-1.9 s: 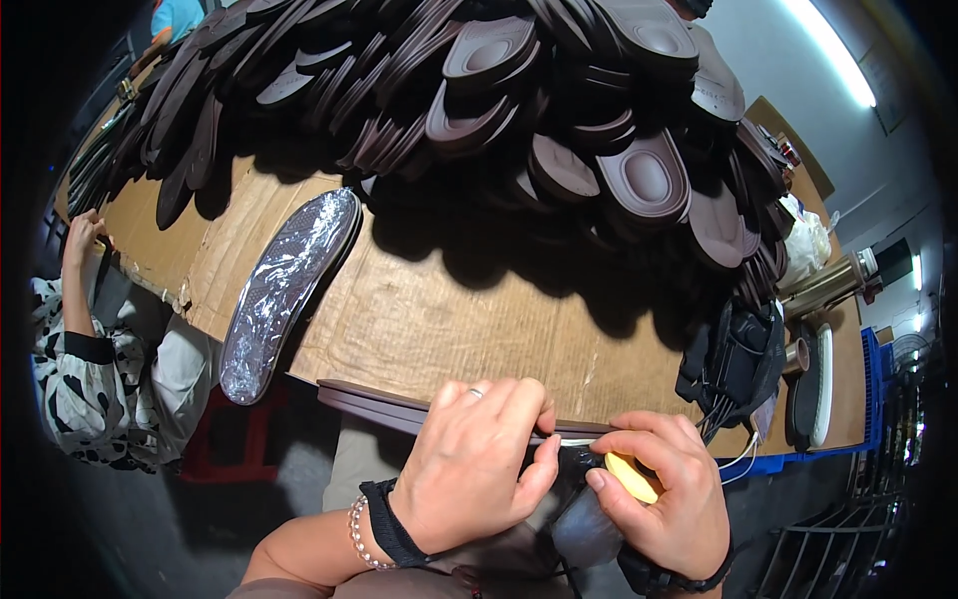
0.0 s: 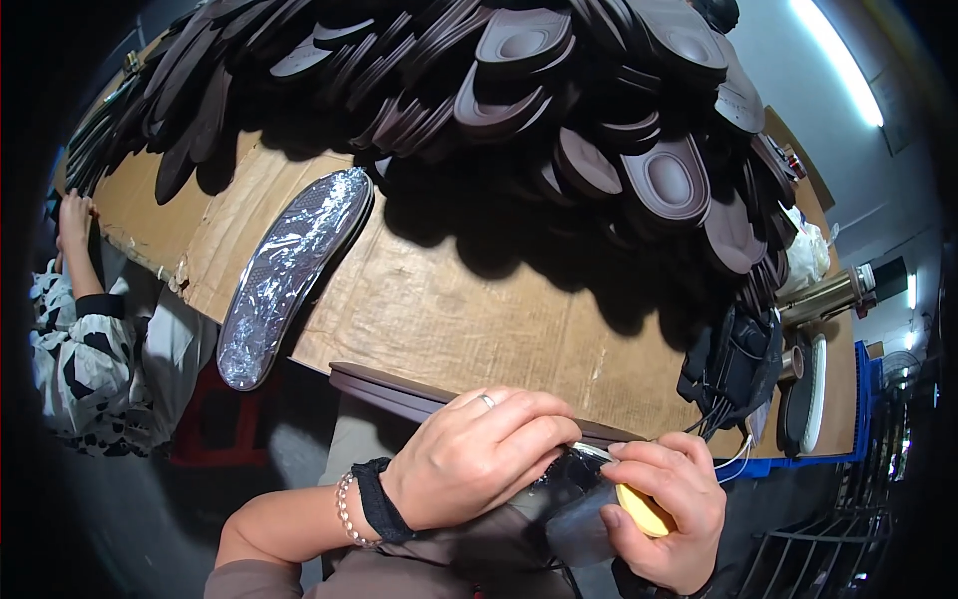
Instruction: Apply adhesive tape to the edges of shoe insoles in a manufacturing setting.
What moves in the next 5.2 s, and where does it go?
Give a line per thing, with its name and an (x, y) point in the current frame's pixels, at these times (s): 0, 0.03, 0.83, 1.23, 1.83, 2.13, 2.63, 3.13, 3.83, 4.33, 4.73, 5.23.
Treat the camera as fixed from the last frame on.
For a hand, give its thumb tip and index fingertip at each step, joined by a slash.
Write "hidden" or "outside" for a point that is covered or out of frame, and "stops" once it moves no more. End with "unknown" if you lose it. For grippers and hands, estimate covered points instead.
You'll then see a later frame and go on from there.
left hand: (549, 457)/(566, 433) (550, 457)/(566, 432) (541, 469)/(577, 448) (538, 464)/(576, 443) (541, 456)/(564, 439) (543, 454)/(564, 439) (540, 460)/(558, 444) (548, 459)/(562, 444) (536, 470)/(564, 452) stops
right hand: (597, 512)/(608, 470) (599, 512)/(608, 469) (606, 497)/(613, 456) (604, 497)/(616, 458) (611, 493)/(620, 453) (610, 494)/(619, 454) (610, 497)/(620, 457) (599, 496)/(617, 462) (604, 507)/(613, 472) (587, 507)/(613, 468) (585, 504)/(613, 466) (603, 495)/(618, 456)

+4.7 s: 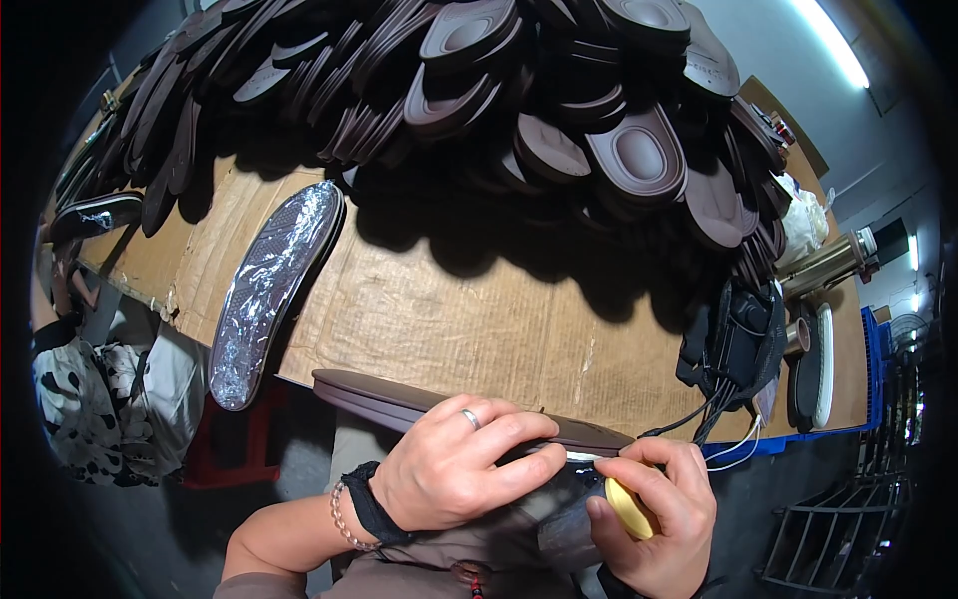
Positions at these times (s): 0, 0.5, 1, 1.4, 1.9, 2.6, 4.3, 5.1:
dark brown shoe sole: (470, 416) (470, 419) (471, 419) (473, 418) (472, 420) (475, 420) (481, 418) (489, 409)
yellow tape roll with clear film: (599, 524) (597, 522) (601, 519) (603, 517) (609, 517) (622, 512) hidden (641, 491)
left hand: (525, 470)/(552, 451) (529, 468)/(553, 451) (526, 473)/(552, 451) (525, 468)/(561, 452) (527, 463)/(575, 454) (515, 472)/(562, 451) (523, 466)/(567, 446) (529, 449)/(597, 433)
right hand: (579, 506)/(607, 465) (597, 496)/(610, 455) (599, 493)/(611, 452) (601, 489)/(615, 449) (600, 507)/(615, 458) (612, 511)/(619, 454) unknown

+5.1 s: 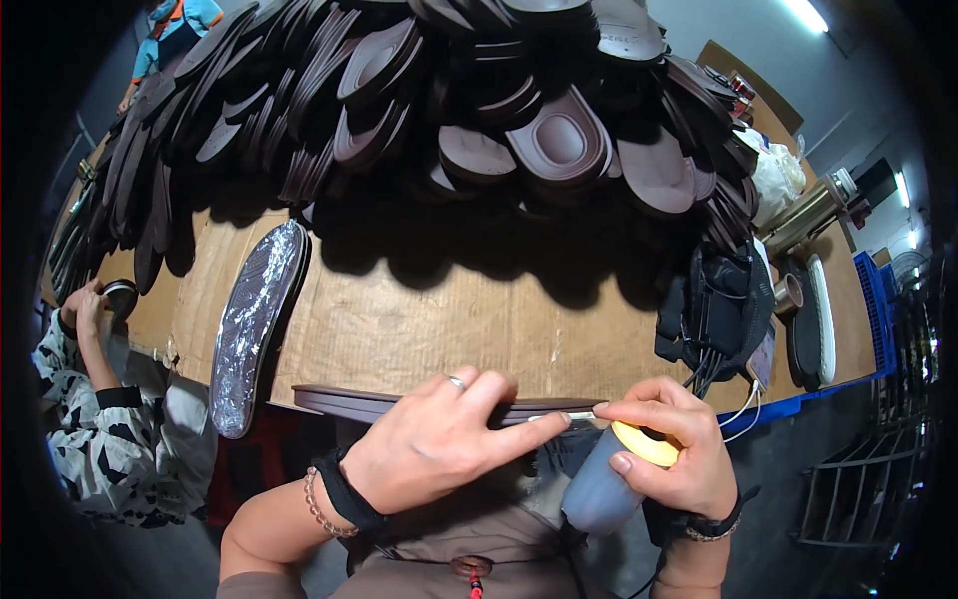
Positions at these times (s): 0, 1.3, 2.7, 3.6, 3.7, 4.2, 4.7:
dark brown shoe sole: (452, 410) (454, 397) (386, 414) (384, 432) (391, 435) (355, 450) (369, 457)
yellow tape roll with clear film: (618, 476) (612, 450) (568, 470) (606, 446) (600, 452) (535, 512) (569, 490)
left hand: (497, 444)/(562, 422) (463, 433)/(522, 427) (438, 525)/(509, 321) (454, 550)/(507, 343) (449, 556)/(508, 355) (439, 584)/(444, 416) (450, 592)/(453, 434)
right hand: (606, 471)/(603, 413) (611, 409)/(633, 388) (530, 481)/(541, 329) (531, 440)/(597, 339) (523, 451)/(584, 348) (473, 536)/(518, 414) (499, 510)/(571, 390)

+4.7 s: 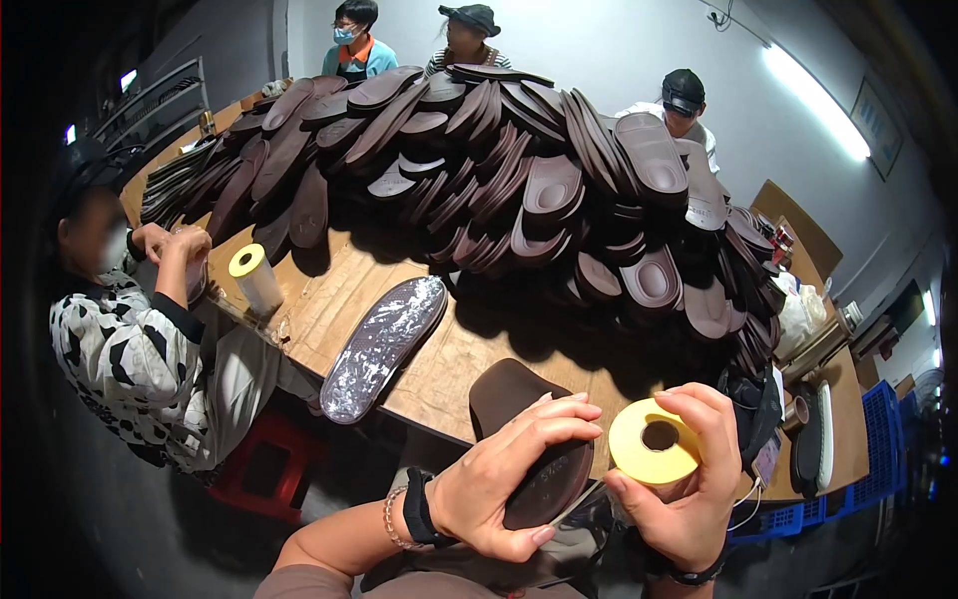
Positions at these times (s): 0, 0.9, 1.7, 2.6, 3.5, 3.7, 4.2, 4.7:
dark brown shoe sole: (531, 434) (524, 435) (502, 435) (500, 403) (501, 386) (500, 382) (494, 378) (490, 384)
yellow tape roll with clear film: (651, 457) (629, 457) (608, 473) (555, 471) (576, 418) (574, 412) (561, 427) (554, 434)
left hand: (554, 541)/(588, 426) (540, 542)/(584, 430) (523, 544)/(570, 441) (499, 508)/(527, 444) (499, 484)/(534, 398) (499, 481)/(532, 393) (508, 479)/(524, 409) (493, 480)/(510, 403)
right hand: (603, 478)/(662, 398) (580, 482)/(627, 407) (557, 497)/(618, 420) (520, 494)/(541, 439) (540, 440)/(578, 367) (539, 434)/(575, 362) (530, 447)/(563, 375) (529, 474)/(563, 376)

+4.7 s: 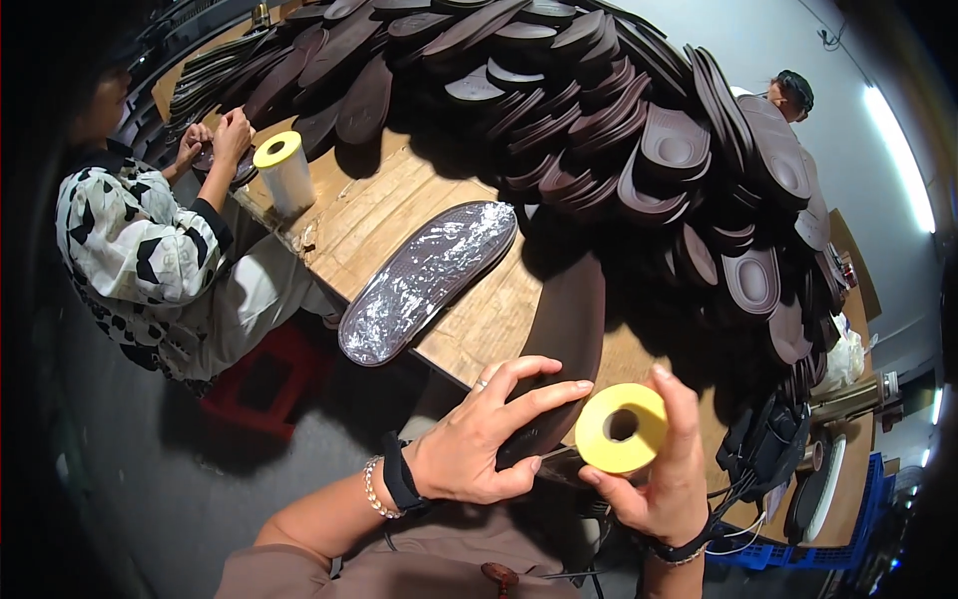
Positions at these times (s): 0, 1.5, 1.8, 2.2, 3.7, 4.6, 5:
dark brown shoe sole: (558, 353) (564, 355) (566, 356) (565, 358) (562, 344) (561, 331) (563, 334)
yellow tape roll with clear film: (624, 436) (630, 414) (642, 424) (637, 420) (634, 379) (625, 374) (637, 352)
left hand: (533, 468)/(577, 383) (547, 450)/(558, 358) (552, 450)/(560, 358) (552, 451)/(562, 360) (551, 430)/(556, 339) (553, 411)/(551, 322) (554, 414)/(552, 323)
right hand: (578, 471)/(658, 371) (594, 424)/(657, 361) (596, 431)/(665, 374) (604, 428)/(660, 374) (598, 396)/(653, 327) (587, 395)/(644, 300) (598, 367)/(652, 296)

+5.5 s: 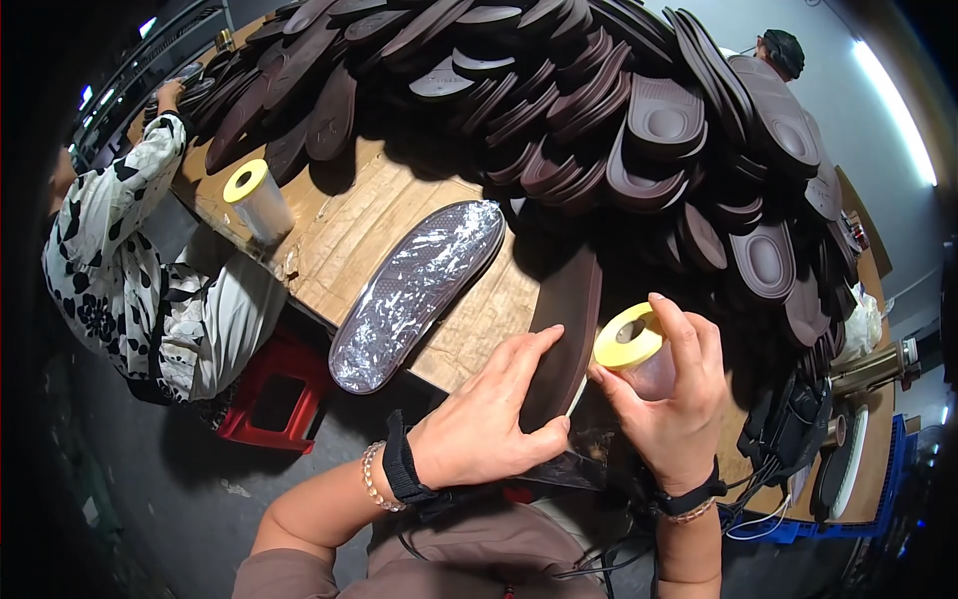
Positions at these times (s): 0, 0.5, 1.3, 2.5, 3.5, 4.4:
dark brown shoe sole: (563, 338) (563, 339) (551, 377) (544, 411) stops
yellow tape roll with clear film: (641, 353) (636, 356) (637, 396) (628, 387) (620, 382) (643, 363)
left hand: (560, 426)/(551, 327) (555, 424)/(549, 325) (552, 434)/(550, 302) (550, 468)/(537, 349) (551, 460)/(534, 346) (562, 431)/(548, 334)
right hand: (602, 372)/(654, 296) (598, 371)/(652, 298) (594, 436)/(642, 327) (580, 405)/(645, 332) (574, 398)/(643, 334) (603, 386)/(650, 312)

